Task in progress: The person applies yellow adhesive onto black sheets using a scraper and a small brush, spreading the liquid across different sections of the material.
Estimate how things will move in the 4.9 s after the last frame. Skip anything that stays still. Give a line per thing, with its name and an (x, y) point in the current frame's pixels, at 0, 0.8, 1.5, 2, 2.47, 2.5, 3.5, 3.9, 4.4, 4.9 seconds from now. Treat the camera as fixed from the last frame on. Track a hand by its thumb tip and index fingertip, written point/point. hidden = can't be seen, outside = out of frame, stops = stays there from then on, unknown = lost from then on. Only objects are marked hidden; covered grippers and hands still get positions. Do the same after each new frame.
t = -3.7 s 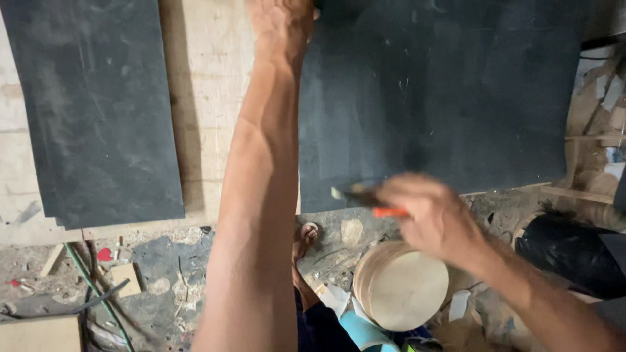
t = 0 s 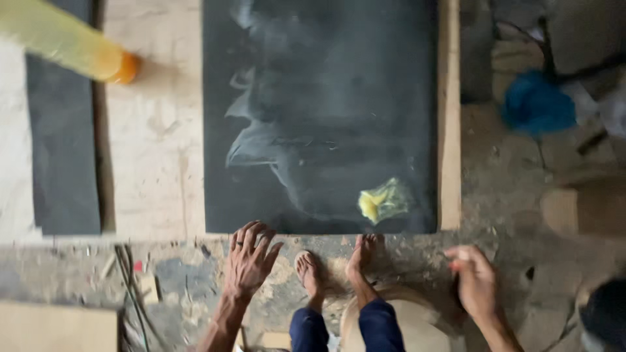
metal scraper with orange grip: (456, 274) (444, 252) (456, 246) (457, 246) (462, 246) (463, 246) (457, 250) (460, 250) (473, 252) (484, 263)
glue-smeared black sheet: (321, 112) (325, 109) (344, 110) (346, 115) (344, 112) (344, 112) (336, 133) (342, 138) (357, 143) (347, 142)
left hand: (281, 245)/(274, 234) (305, 239)/(306, 231) (316, 237)/(316, 229) (313, 236)/(315, 227) (313, 235)/(313, 229) (314, 235)/(313, 229) (382, 249)/(384, 248) (391, 241)/(395, 237) (398, 237)/(400, 236) (385, 236)/(393, 231)
right hand: (458, 259)/(448, 259) (452, 233)/(443, 223) (460, 231)/(456, 223) (461, 229)/(459, 221) (464, 227)/(458, 221) (465, 227)/(459, 221) (459, 230)/(455, 224) (459, 229)/(460, 222) (469, 229)/(467, 223) (487, 243)/(481, 250)

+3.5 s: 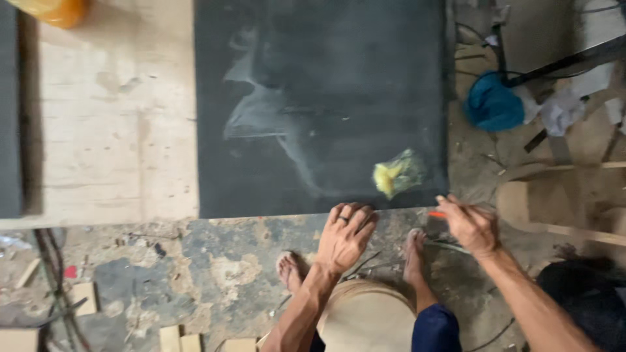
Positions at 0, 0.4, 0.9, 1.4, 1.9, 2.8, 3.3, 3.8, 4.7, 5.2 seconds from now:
metal scraper with orange grip: (442, 228) (445, 227) (462, 226) (464, 241) (452, 198) (450, 194) (468, 207) (433, 199) (448, 205) (415, 190)
glue-smeared black sheet: (323, 103) (331, 108) (350, 109) (338, 109) (326, 124) (321, 137) (322, 139) (320, 139) (317, 131) (314, 131)
left hand: (375, 223)/(377, 224) (381, 218)/(384, 214) (392, 211)/(392, 211) (376, 212)/(384, 206) (377, 215)/(383, 207) (375, 214)/(383, 210) (377, 213)/(384, 210) (378, 214)/(384, 208) (377, 216)/(382, 211) (378, 216)/(379, 212)
right hand: (444, 208)/(440, 201) (443, 207)/(445, 200) (457, 204)/(456, 197) (467, 222)/(461, 229) (480, 206)/(458, 200) (464, 204)/(446, 203) (489, 214)/(468, 213) (454, 207)/(431, 204) (464, 215)/(441, 207) (432, 198)/(419, 187)

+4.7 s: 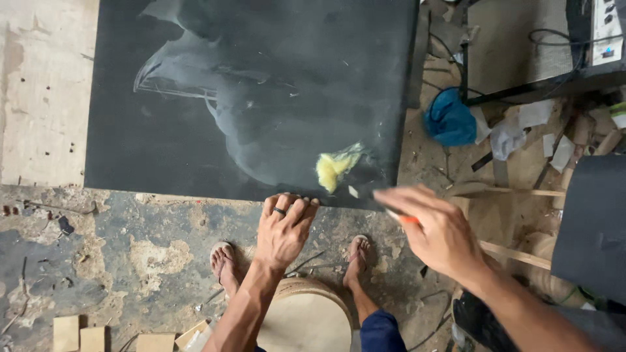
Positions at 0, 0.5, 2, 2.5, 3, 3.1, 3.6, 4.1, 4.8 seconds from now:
metal scraper with orange grip: (387, 206) (357, 186) (348, 149) (371, 149) (325, 166) (326, 165) (327, 167) (324, 199) (331, 188)
glue-smeared black sheet: (251, 98) (248, 97) (237, 94) (235, 100) (240, 99) (240, 100) (241, 98) (237, 96) (235, 89)
left hand: (309, 210)/(317, 205) (310, 209)/(313, 205) (306, 207)/(307, 208) (304, 206)/(306, 206) (308, 209)/(309, 207) (303, 212)/(305, 211) (262, 198)/(262, 203) (260, 197)/(260, 204) (239, 200)/(241, 201)
right hand: (402, 220)/(380, 207) (373, 197)/(361, 184) (341, 158)/(351, 166) (365, 163)/(375, 170) (340, 172)/(321, 160) (340, 170)/(320, 160) (341, 171)/(322, 163) (341, 203)/(320, 198) (328, 208)/(332, 210)

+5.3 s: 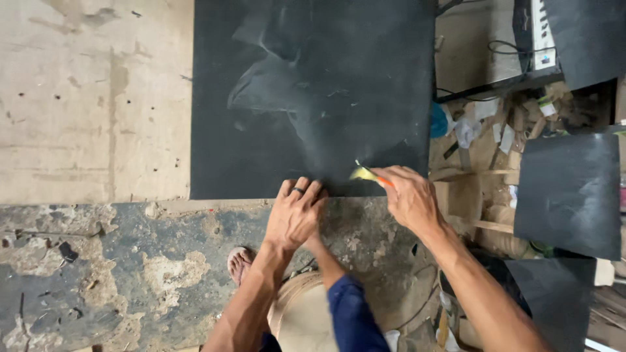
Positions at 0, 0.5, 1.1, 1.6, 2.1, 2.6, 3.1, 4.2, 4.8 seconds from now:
metal scraper with orange grip: (373, 175) (369, 235) (367, 175) (383, 175) (345, 184) (348, 156) (338, 133) (305, 167) (347, 210)
glue-smeared black sheet: (313, 96) (319, 91) (313, 87) (310, 86) (314, 93) (316, 87) (310, 78) (313, 90) (312, 88)
left hand: (324, 199)/(325, 202) (328, 193)/(328, 196) (305, 191)/(306, 192) (306, 191)/(304, 189) (305, 189)/(305, 188) (286, 199)/(288, 188) (278, 198)/(279, 184) (276, 204)/(269, 164) (257, 208)/(259, 168)
right hand: (384, 184)/(371, 176) (386, 231)/(369, 228) (374, 191)/(370, 186) (382, 189)/(388, 196) (363, 196)/(345, 183) (359, 166)/(341, 149) (336, 144)/(344, 153) (325, 162)/(307, 166) (361, 213)/(342, 210)

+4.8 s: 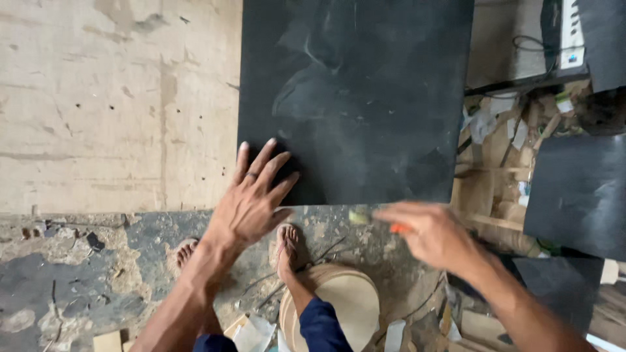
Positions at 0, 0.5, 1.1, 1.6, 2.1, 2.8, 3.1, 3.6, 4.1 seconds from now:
metal scraper with orange grip: (381, 220) (356, 134) (296, 106) (309, 196) (332, 129) (291, 94) (268, 110) (279, 203) (269, 123)
glue-smeared black sheet: (352, 100) (345, 77) (330, 66) (348, 101) (348, 97) (321, 61) (329, 76) (338, 104) (342, 95)
left hand: (294, 216)/(297, 177) (276, 204)/(284, 182) (268, 197)/(269, 176) (272, 213)/(268, 168) (248, 211)/(250, 180) (239, 197)/(236, 175) (228, 93)/(246, 91) (229, 90)/(246, 82) (216, 96)/(249, 79)
right hand: (396, 223)/(376, 220) (349, 150)/(357, 156) (309, 116)/(294, 104) (335, 197)/(314, 195) (331, 147)/(329, 134) (289, 106)/(303, 111) (285, 116)/(266, 109) (307, 204)/(279, 194) (296, 141)/(267, 117)

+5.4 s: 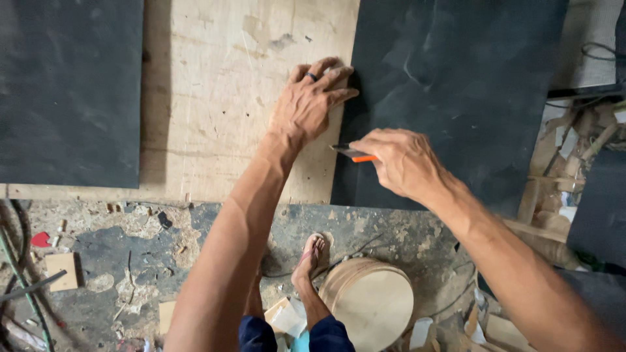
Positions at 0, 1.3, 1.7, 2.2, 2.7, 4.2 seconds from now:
metal scraper with orange grip: (352, 153) (348, 184) (345, 205) (404, 206) (433, 118) outside
glue-smeared black sheet: (445, 104) (446, 114) (446, 118) (449, 103) (466, 81) (464, 94)
left hand: (331, 102)/(356, 91) (334, 99)/(357, 92) (334, 99)/(357, 92) (333, 100)/(356, 94) (335, 102)/(351, 98) (415, 218)/(413, 239)
right hand: (376, 157)/(352, 143) (377, 185)/(351, 175) (374, 208)/(347, 196) (427, 210)/(396, 203) (453, 129)/(429, 114) outside

